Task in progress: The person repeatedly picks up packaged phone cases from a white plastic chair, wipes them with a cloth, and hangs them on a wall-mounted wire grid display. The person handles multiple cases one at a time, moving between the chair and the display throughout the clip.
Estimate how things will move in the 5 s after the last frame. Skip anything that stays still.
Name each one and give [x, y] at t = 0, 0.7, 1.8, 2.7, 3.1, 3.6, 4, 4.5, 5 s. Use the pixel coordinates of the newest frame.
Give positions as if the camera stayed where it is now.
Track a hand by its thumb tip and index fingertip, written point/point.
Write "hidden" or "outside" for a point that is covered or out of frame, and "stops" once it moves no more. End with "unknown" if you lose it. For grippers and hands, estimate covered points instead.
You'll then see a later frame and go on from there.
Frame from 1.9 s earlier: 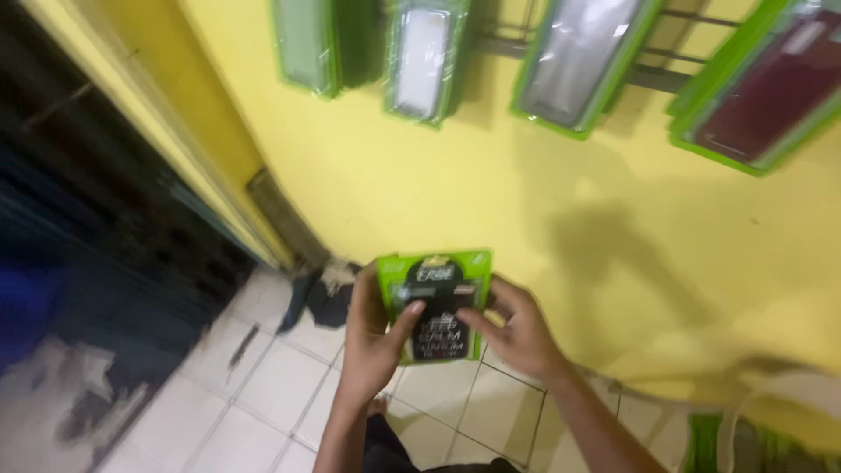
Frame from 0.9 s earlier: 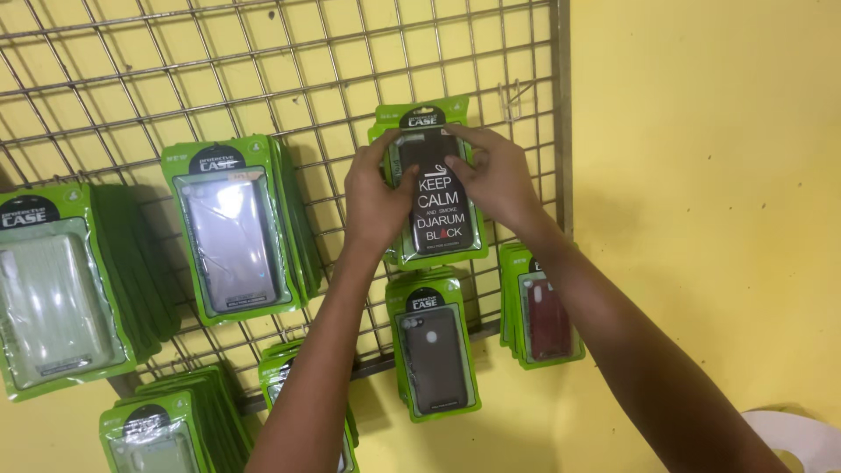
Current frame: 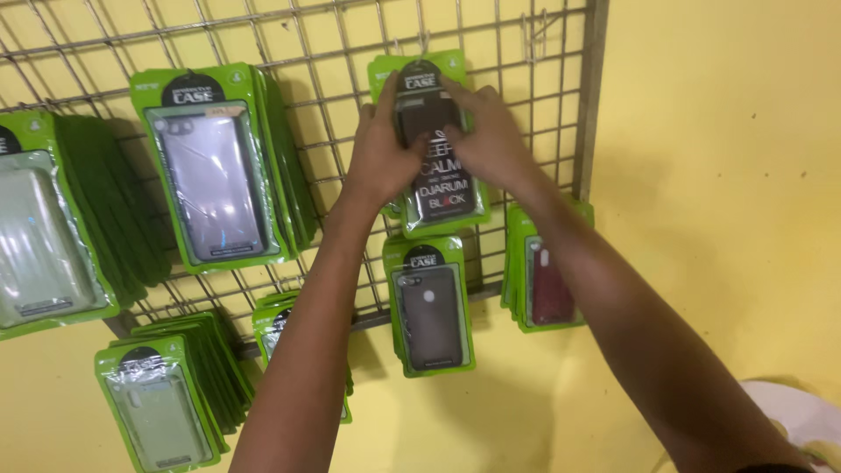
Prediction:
packaged black 'Keep Calm' phone case: [434, 147] [452, 238] hidden hidden hidden hidden hidden hidden hidden
left hand: [422, 144]/[393, 74] outside/[526, 450] outside outside outside outside outside outside outside
right hand: [452, 134]/[448, 77] outside/[622, 470] outside outside outside outside outside outside outside

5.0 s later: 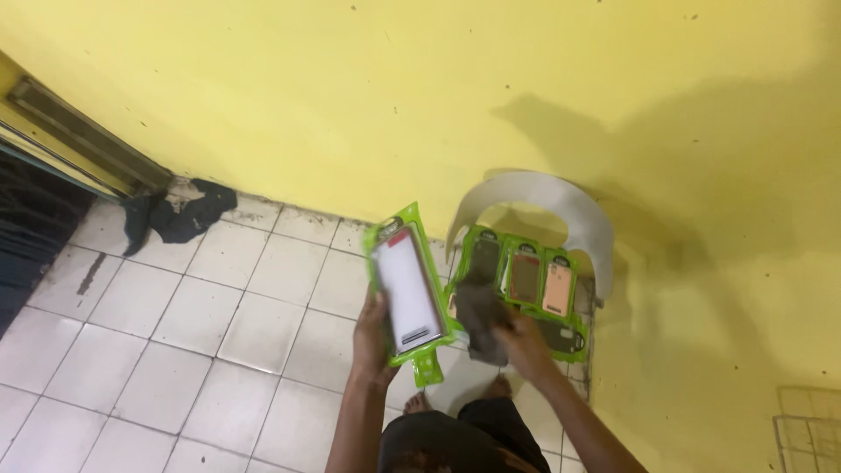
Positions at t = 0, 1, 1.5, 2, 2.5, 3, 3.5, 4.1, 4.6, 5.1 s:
packaged frosted white phone case with pink tab: [407, 289] [429, 326] [440, 279] [443, 287] [468, 280] [487, 269] [445, 289] [281, 338] [124, 328] [58, 185]
gray-brown wiping cloth: [481, 318] [423, 246] [477, 347] [496, 259] [532, 309] [511, 292] [521, 299] [533, 281] stops
left hand: [382, 294]/[389, 270] [382, 308]/[435, 276] [417, 295]/[380, 256] [427, 295]/[423, 271] [444, 278]/[446, 274] [460, 279]/[459, 278] [413, 298]/[415, 291] [259, 343]/[267, 319] [55, 321]/[57, 310] outside
right hand: [487, 328]/[477, 303] [415, 310]/[434, 232] [490, 298]/[480, 312] [507, 283]/[505, 263] [542, 298]/[544, 301] [532, 279]/[537, 276] [506, 309]/[509, 309] [279, 285]/[281, 286] [120, 289]/[113, 287] [49, 164]/[45, 141]

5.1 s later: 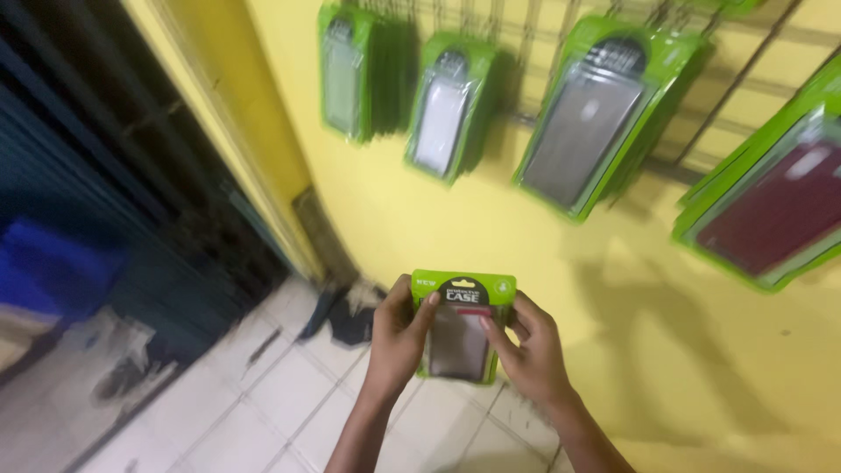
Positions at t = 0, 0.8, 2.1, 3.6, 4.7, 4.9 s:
packaged frosted white phone case with pink tab: [460, 330] outside hidden hidden hidden hidden
left hand: [440, 291]/[442, 283] outside [669, 278]/[697, 257] outside outside outside
right hand: [481, 321]/[481, 299] outside [720, 372]/[745, 356] outside outside outside

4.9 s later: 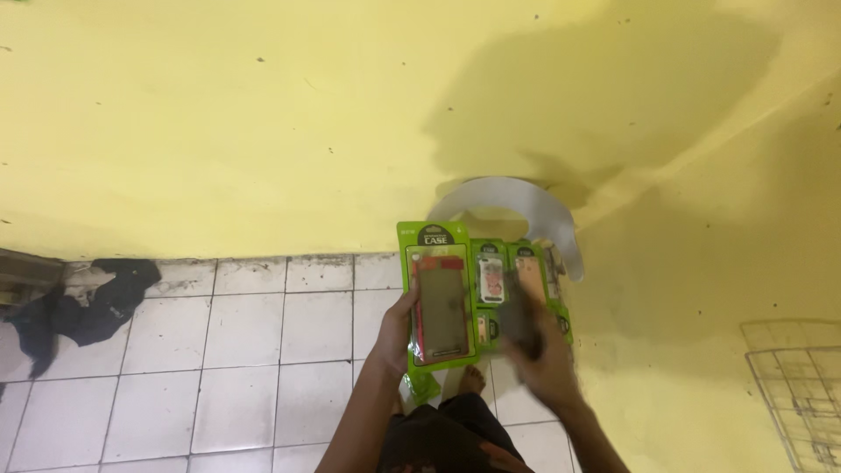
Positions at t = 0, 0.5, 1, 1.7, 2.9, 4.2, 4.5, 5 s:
packaged smoky phone case with red edges: [440, 300] [383, 276] [409, 314] [410, 308] [423, 331] [465, 289] [461, 304] [386, 388]
gray-brown wiping cloth: [520, 319] [379, 328] [510, 296] [395, 299] [444, 322] [498, 255] [501, 268] [501, 268]
left hand: [415, 282]/[445, 281] [365, 265]/[407, 251] [401, 296]/[414, 277] [381, 288]/[410, 272] [407, 289]/[434, 267] [426, 278]/[451, 266] [433, 301]/[440, 293] [368, 386]/[364, 358]
right hand: [498, 343]/[523, 281] [374, 387]/[387, 314] [523, 333]/[513, 285] [423, 340]/[385, 303] [485, 370]/[459, 319] [511, 279]/[514, 271] [513, 298]/[531, 277] [401, 358]/[398, 352]

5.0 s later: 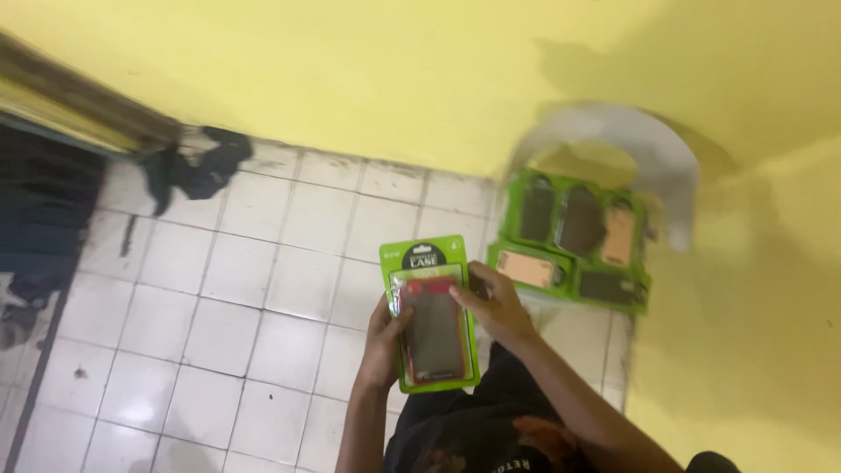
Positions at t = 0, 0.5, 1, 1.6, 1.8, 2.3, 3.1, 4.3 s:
packaged smoky phone case with red edges: [431, 318] [221, 402] [111, 296] hidden hidden hidden hidden hidden
left hand: [413, 311]/[414, 282] [234, 369]/[225, 351] [120, 271]/[92, 252] unknown
right hand: [452, 292]/[451, 284] [256, 353]/[247, 330] [158, 260]/[157, 244] unknown

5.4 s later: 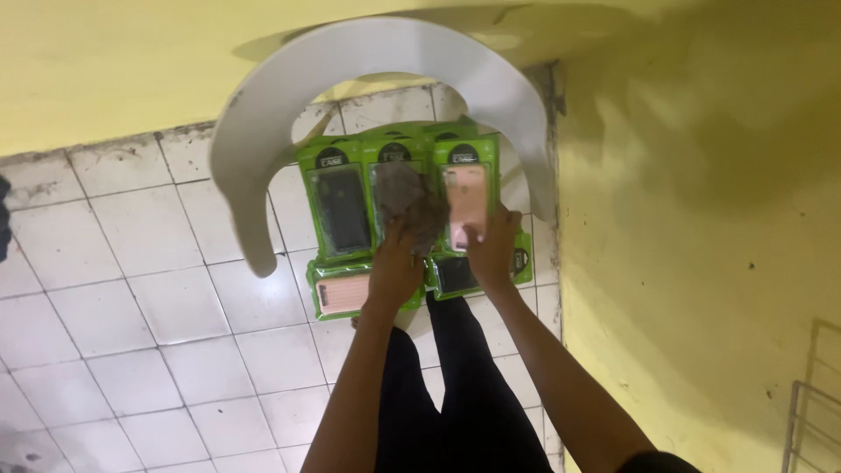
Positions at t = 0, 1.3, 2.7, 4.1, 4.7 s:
packaged peach phone case: [467, 201] [265, 393] outside outside outside
gray-brown wiping cloth: [407, 201] [398, 255] outside outside outside
left hand: [420, 254]/[417, 227] [297, 377]/[295, 346] outside outside outside
right hand: [467, 226]/[494, 196] [388, 289]/[398, 266] outside outside outside

